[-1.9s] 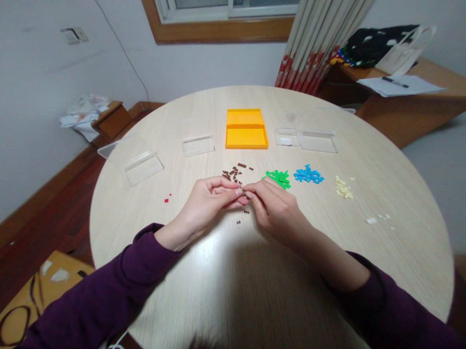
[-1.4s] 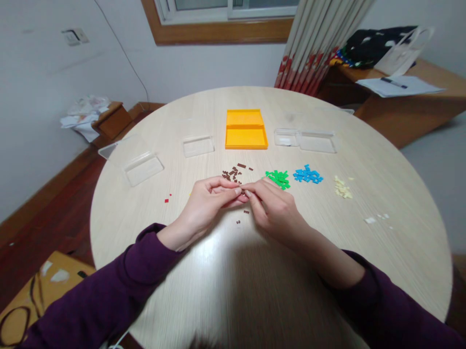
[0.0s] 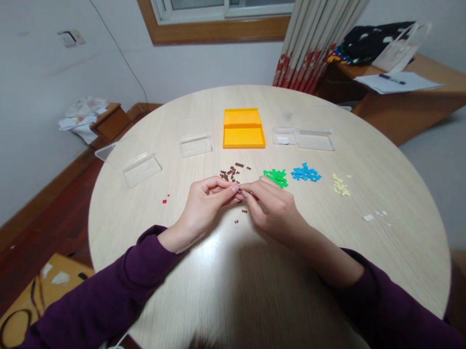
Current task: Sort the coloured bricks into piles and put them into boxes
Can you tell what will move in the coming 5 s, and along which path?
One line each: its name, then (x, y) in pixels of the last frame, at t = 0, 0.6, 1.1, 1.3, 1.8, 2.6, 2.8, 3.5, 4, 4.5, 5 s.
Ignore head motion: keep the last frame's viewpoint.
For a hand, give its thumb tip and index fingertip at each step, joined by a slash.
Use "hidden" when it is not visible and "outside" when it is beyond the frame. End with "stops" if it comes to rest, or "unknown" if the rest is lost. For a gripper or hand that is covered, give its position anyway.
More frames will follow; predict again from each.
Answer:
brown rectangular plate: (240, 190) (243, 184) (249, 195) (254, 194) stops
tiny brown brick: (236, 221) (236, 221) (236, 221) (236, 221) (234, 221) (209, 241) (202, 247) stops
narrow brown brick: (245, 211) (245, 211) (245, 211) (245, 211) (245, 211) (245, 211) (245, 211) (245, 211) (245, 211) (233, 224) (233, 225)
left hand: (244, 187)/(237, 190) (241, 184)/(236, 183) (235, 196)/(243, 200) (235, 199)/(240, 204) (227, 186)/(232, 185) (190, 149)/(192, 144) (184, 145)/(184, 140) (210, 162)/(208, 161) (218, 174)/(216, 178) (228, 175)/(219, 187) (224, 179)/(228, 184)
right hand: (245, 193)/(233, 198) (250, 186)/(239, 185) (252, 197)/(244, 199) (246, 215)/(239, 220) (241, 223)/(231, 228) (201, 253)/(204, 259) (198, 250)/(204, 252) unknown

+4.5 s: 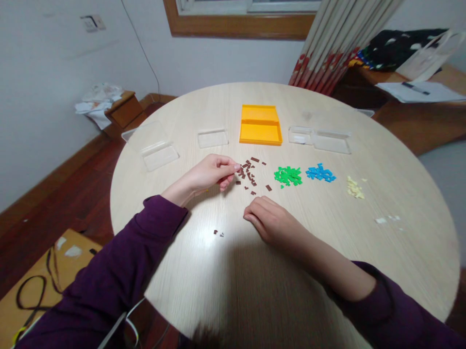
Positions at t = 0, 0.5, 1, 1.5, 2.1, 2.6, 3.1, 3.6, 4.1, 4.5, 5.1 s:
brown flat brick: hidden hidden hidden hidden hidden hidden hidden (249, 188) (255, 198) (281, 178) (283, 204)
narrow brown brick: (246, 214) (246, 215) (249, 242) (250, 245) stops
short brown brick: (253, 193) (253, 193) (253, 193) (252, 196) (255, 196) (253, 203) (247, 242) (251, 241) stops
left hand: (247, 167)/(238, 177) (242, 170)/(245, 176) (243, 176)/(241, 176) (242, 179)/(244, 178) (236, 177)/(243, 177) (245, 179)/(245, 179) (245, 181)/(247, 182) (249, 191)/(245, 186) (260, 204)/(249, 195) (237, 152)/(235, 154) (231, 151)/(230, 155)
right hand: (248, 214)/(247, 222) (246, 214)/(244, 219) (248, 240)/(251, 249) (252, 193)/(251, 198) (260, 193)/(253, 195) (255, 201)/(250, 208) (250, 238)/(249, 252) (256, 208)/(251, 209) (250, 205)/(249, 199) (284, 179)/(279, 180) (271, 196)/(264, 198)

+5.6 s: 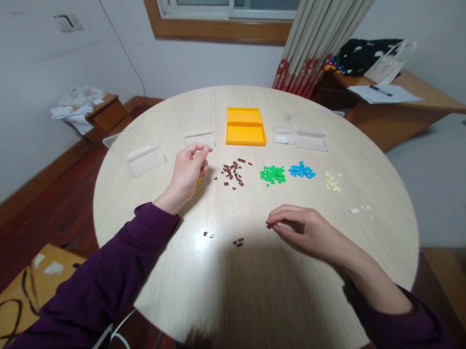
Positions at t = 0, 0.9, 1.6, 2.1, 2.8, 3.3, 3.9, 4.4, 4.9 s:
small brown corner brick: hidden hidden hidden hidden (243, 185) (240, 206) (239, 213) (235, 220) (219, 229)
left hand: (208, 150)/(209, 152) (197, 141)/(190, 158) (198, 135)/(188, 156) (196, 138)/(187, 157) (196, 141)/(187, 158) (195, 144)/(186, 159) (197, 138)/(186, 158) (197, 134)/(185, 157) (198, 133)/(186, 158)
right hand: (274, 224)/(268, 230) (248, 179)/(240, 184) (240, 184)/(238, 189) (248, 182)/(239, 188) (251, 184)/(241, 188) (242, 203)/(243, 210) (241, 212)/(240, 219) (235, 216)/(238, 226) (220, 229)/(217, 236)

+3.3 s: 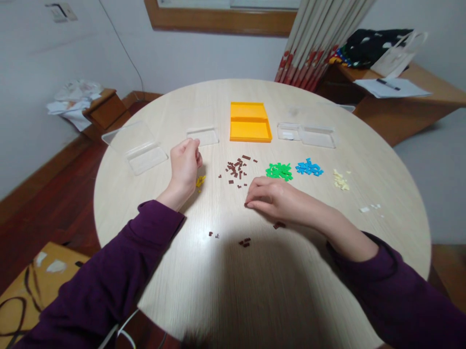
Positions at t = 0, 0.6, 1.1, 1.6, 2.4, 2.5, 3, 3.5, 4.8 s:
small brown corner brick: (245, 205) (244, 211) (240, 220) (223, 229) stops
left hand: (199, 140)/(189, 156) (200, 134)/(189, 155) (201, 130)/(188, 154) (202, 129)/(189, 155) (203, 135)/(191, 156) stops
right hand: (247, 201)/(248, 209) (246, 211)/(245, 218) (240, 215)/(243, 225) (226, 228)/(222, 236) (247, 185)/(239, 186) (246, 186)/(239, 189) (247, 191)/(243, 196) (245, 225)/(242, 237) (233, 210)/(231, 216)

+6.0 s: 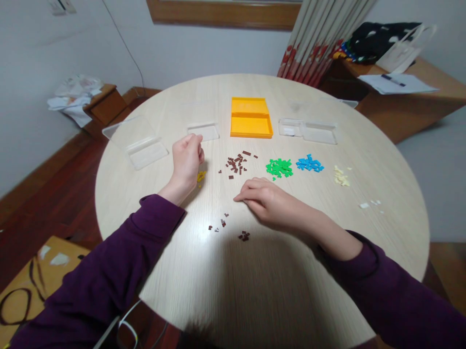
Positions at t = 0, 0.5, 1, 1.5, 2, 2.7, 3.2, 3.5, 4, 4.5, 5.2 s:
brown square plate: (231, 176) (231, 177) (227, 190) (239, 184) (245, 191) (271, 212) stops
thin brown brick: hidden hidden hidden hidden hidden hidden hidden (244, 164) (243, 175) (245, 174) (249, 231)
right hand: (244, 197)/(232, 205) (241, 184)/(229, 177) (233, 192)/(226, 190) (241, 184)/(234, 188) (247, 189)/(245, 197) (253, 173)/(241, 173) (235, 210)/(224, 218) (257, 173)/(240, 169) (253, 176)/(238, 176) (251, 179)/(241, 180) (253, 175)/(238, 168)

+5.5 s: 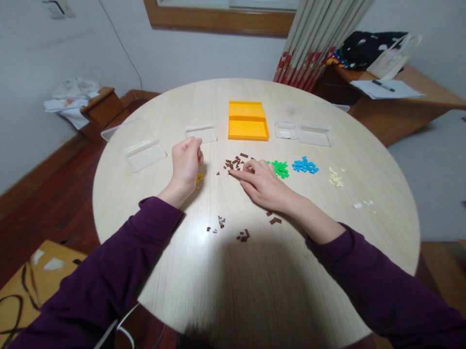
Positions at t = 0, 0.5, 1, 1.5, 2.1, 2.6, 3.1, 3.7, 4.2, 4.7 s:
brown square plate: (230, 173) (234, 189) (238, 188) (240, 185) (243, 187) (270, 209) stops
small brown plate: hidden hidden hidden hidden hidden (238, 168) (239, 169) (245, 182) (244, 183) (246, 187)
right hand: (242, 180)/(228, 174) (250, 181)/(237, 187) (239, 187)/(238, 192) (243, 182)/(238, 186) (244, 185)/(242, 192) (274, 198)/(267, 208) (249, 178)/(233, 172) (255, 177)/(241, 182) (250, 183)/(240, 186) (247, 187)/(245, 192)

